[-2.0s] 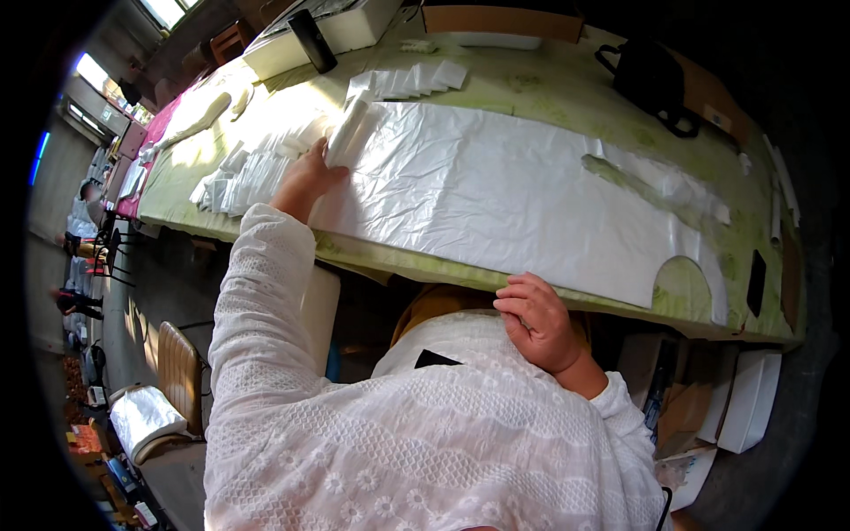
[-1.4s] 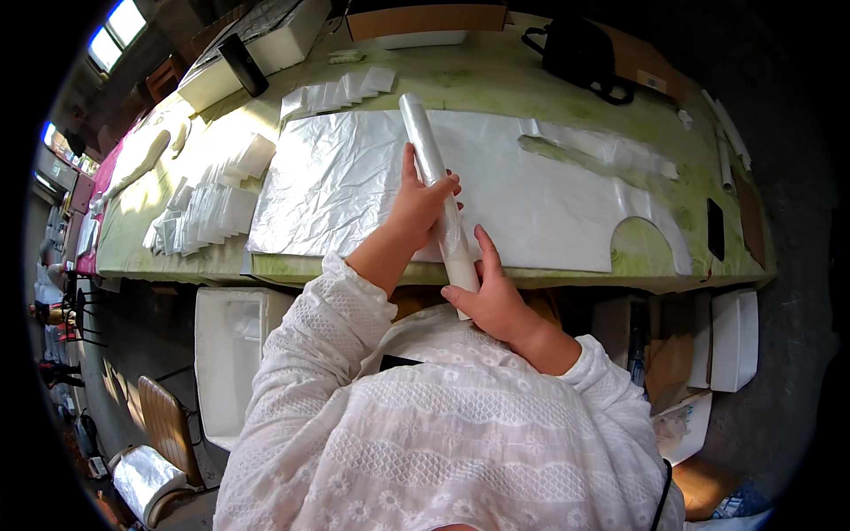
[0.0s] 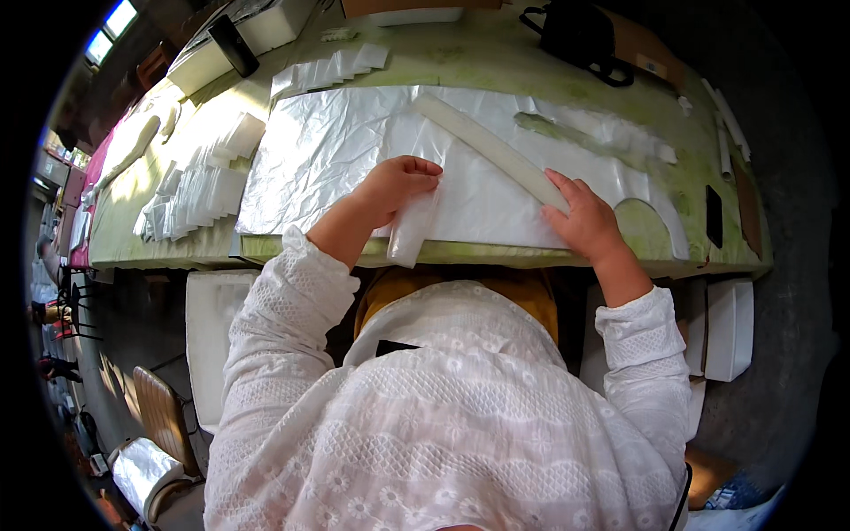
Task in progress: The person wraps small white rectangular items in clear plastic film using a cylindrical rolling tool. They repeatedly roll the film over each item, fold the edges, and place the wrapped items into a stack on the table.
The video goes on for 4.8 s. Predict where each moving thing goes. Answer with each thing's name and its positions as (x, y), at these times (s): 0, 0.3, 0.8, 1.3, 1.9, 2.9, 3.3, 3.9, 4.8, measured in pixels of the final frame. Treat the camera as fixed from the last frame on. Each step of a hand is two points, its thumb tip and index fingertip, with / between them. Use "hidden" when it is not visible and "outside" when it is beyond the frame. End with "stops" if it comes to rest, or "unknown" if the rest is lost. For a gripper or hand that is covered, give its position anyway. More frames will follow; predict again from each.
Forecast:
white cylindrical rolling tube: (494, 151) (512, 143) (525, 156) stops
thin translucent plastic bag: (418, 199) (428, 225) (437, 225) (441, 223) (442, 180) (456, 227) (459, 206) (466, 193) (408, 271)
left hand: (436, 181)/(439, 177) (431, 260)/(438, 251) (427, 321)/(444, 308) (415, 257)/(441, 217) (425, 214)/(414, 174) (430, 260)/(460, 223) (437, 218)/(431, 209) (465, 224)/(466, 183) (408, 259)/(411, 248)
right hand: (551, 212)/(553, 174) (550, 208)/(549, 169) (447, 203)/(433, 178) (466, 235)/(448, 215) (457, 187)/(463, 196) (491, 237)/(481, 216) (473, 220)/(484, 220) (474, 199)/(480, 184) (454, 239)/(455, 228)

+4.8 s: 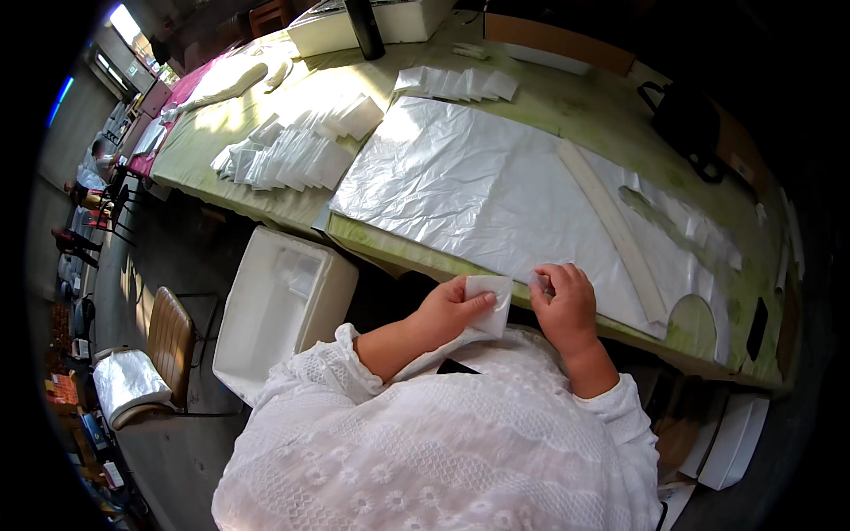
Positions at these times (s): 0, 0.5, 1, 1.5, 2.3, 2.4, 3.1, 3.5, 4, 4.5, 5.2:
white cylindrical rolling tube: (616, 227) (616, 227) (607, 221) (592, 255) (575, 245) stops
thin translucent plastic bag: (489, 303) (372, 116) stops
thin translucent plastic bag: (518, 202) (518, 202) (518, 202) (518, 202) (549, 209) (549, 208) (554, 221) (554, 218) (553, 208) (530, 202) (528, 206)
left hand: (490, 291)/(494, 281) (369, 112)/(378, 94) (439, 124)/(444, 97) (602, 278)/(618, 253) (639, 297)/(634, 295) (639, 296)/(634, 294) (643, 283)/(637, 280) (646, 285)/(640, 280) (577, 174)/(568, 168) (558, 243)/(579, 222) (573, 254)/(581, 233)
right hand: (536, 286)/(541, 277) (540, 291)/(542, 285) (633, 300)/(646, 267) (608, 319)/(632, 296) (637, 348)/(640, 340) (639, 347)/(643, 339) (661, 317)/(668, 310) (653, 298)/(658, 282) (629, 277)/(647, 251) (655, 290)/(662, 276) (578, 276)/(581, 260)

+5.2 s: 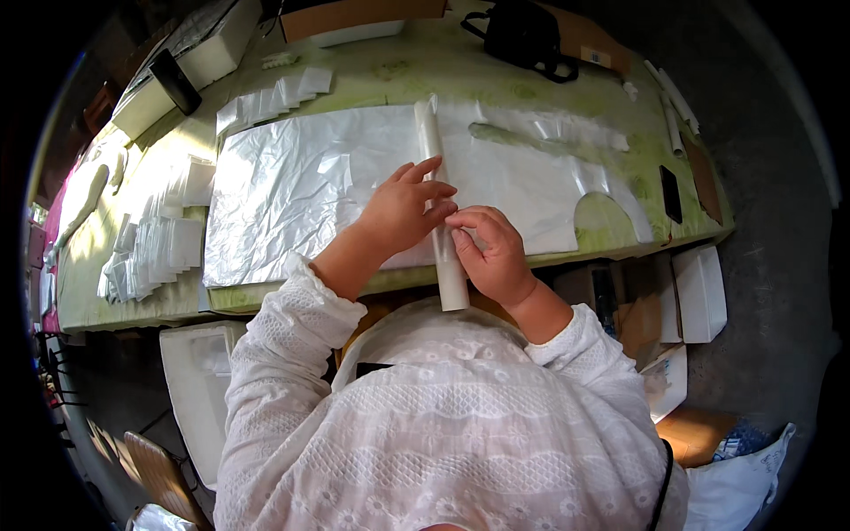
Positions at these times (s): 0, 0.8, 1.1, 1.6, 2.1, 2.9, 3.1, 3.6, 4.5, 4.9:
white cylindrical rolling tube: (440, 203) (413, 210) (412, 209) (406, 208) (408, 207) (401, 206) (398, 208) (385, 202) (236, 195) (221, 191)
thin translucent plastic bag: (385, 186) (399, 193) (391, 190) (355, 190) (358, 186) (348, 185) (330, 187) (329, 182) (232, 185) (223, 177)
left hand: (446, 214)/(446, 190) (419, 233)/(419, 200) (420, 231)/(419, 198) (379, 222)/(358, 199) (409, 250)/(414, 228) (400, 249)/(406, 229) (382, 243)/(383, 223) (412, 208)/(417, 196) (263, 210)/(236, 180) (236, 205)/(204, 188)
right hand: (458, 234)/(454, 219) (606, 153)/(628, 144) (455, 172)/(460, 142) (400, 223)/(385, 203) (449, 135)/(466, 111) (429, 146)/(449, 111) (386, 225)/(374, 196) (375, 288)/(370, 282) (417, 319)/(410, 317) (416, 317)/(410, 313)

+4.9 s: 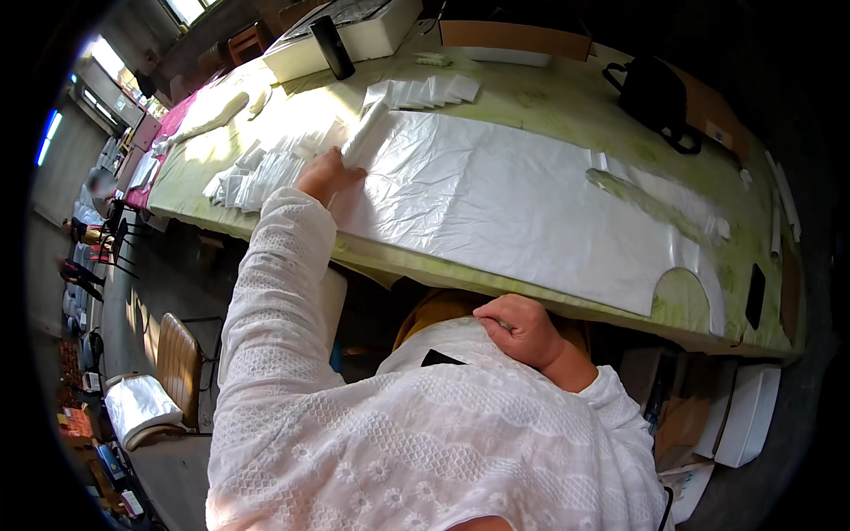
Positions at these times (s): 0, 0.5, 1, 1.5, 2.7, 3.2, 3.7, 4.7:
white cylindrical rolling tube: (353, 154) (491, 207) (519, 238) (552, 276) (594, 212) stops
thin translucent plastic bag: (359, 143) (489, 173) (491, 155) (495, 152) (497, 246) (496, 253) (495, 255) (503, 208)
left hand: (364, 170)/(339, 146) (497, 184)/(474, 159) (512, 159)/(487, 126) (497, 124)/(488, 118) (494, 288)/(500, 280) (502, 214)/(519, 190) (517, 235)/(533, 204) (513, 245)/(506, 200)
right hand: (485, 320)/(481, 314) (483, 291)/(502, 252) (529, 331)/(535, 288) (581, 406)/(582, 361) (520, 257)/(512, 220) (513, 243)/(509, 217) (503, 296)/(489, 283) (508, 216)/(515, 223)

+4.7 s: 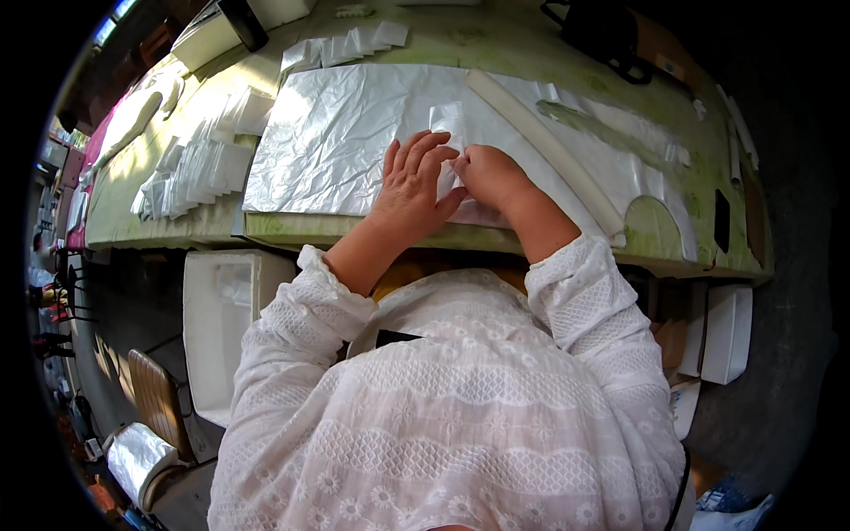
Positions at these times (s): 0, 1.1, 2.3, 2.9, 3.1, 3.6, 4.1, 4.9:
white cylindrical rolling tube: (551, 146) (551, 146) (551, 146) (551, 146) (551, 146) (551, 146) (533, 179) (541, 176)
thin translucent plastic bag: (449, 153) (478, 189) (441, 248) (266, 115) (267, 112) (315, 97) (315, 97) (271, 108)
left hand: (467, 192)/(452, 144) (461, 198)/(452, 196) (433, 245)/(439, 240) (261, 118)/(268, 98) (260, 118)/(265, 104) (327, 113)/(333, 89) (528, 176)/(531, 138) (277, 110)/(262, 75)
right hand: (455, 161)/(463, 167) (494, 210)/(498, 206) (457, 257)/(449, 220) (472, 244)/(467, 232) (473, 242)/(466, 233) (581, 214)/(588, 183) (527, 252)/(546, 210) (567, 257)/(570, 233)

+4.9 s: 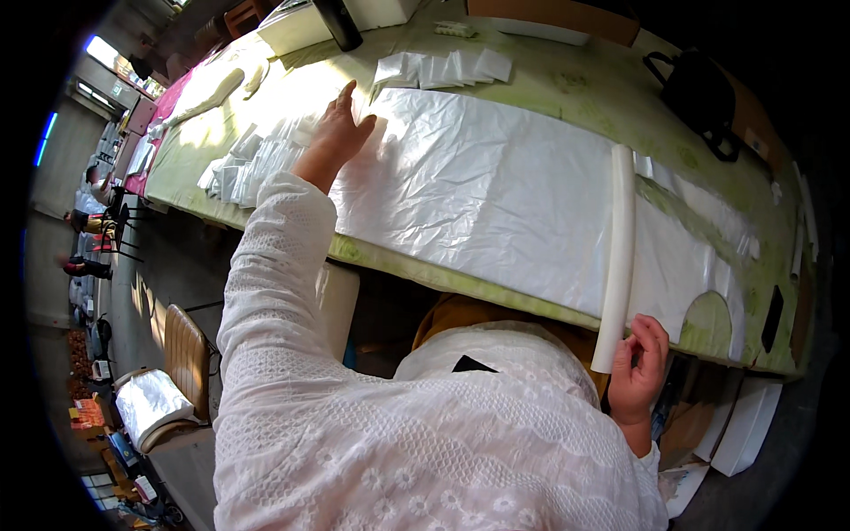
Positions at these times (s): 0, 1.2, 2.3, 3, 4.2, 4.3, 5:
white cylindrical rolling tube: (620, 259) (615, 253) (606, 259) (602, 259) (595, 256) (596, 256) (603, 255)
thin translucent plastic bag: (359, 119) (349, 115) (333, 121) hidden hidden hidden hidden
left hand: (365, 123)/(352, 82) (344, 112)/(360, 96) (326, 123)/(327, 114) (537, 221)/(555, 182) (593, 290)/(612, 249) (593, 292)/(612, 250) (603, 297)/(622, 254)
right hand: (623, 343)/(633, 323) (618, 338)/(624, 321) (593, 352)/(598, 334) (572, 348)/(581, 329) (645, 302)/(653, 290) stops

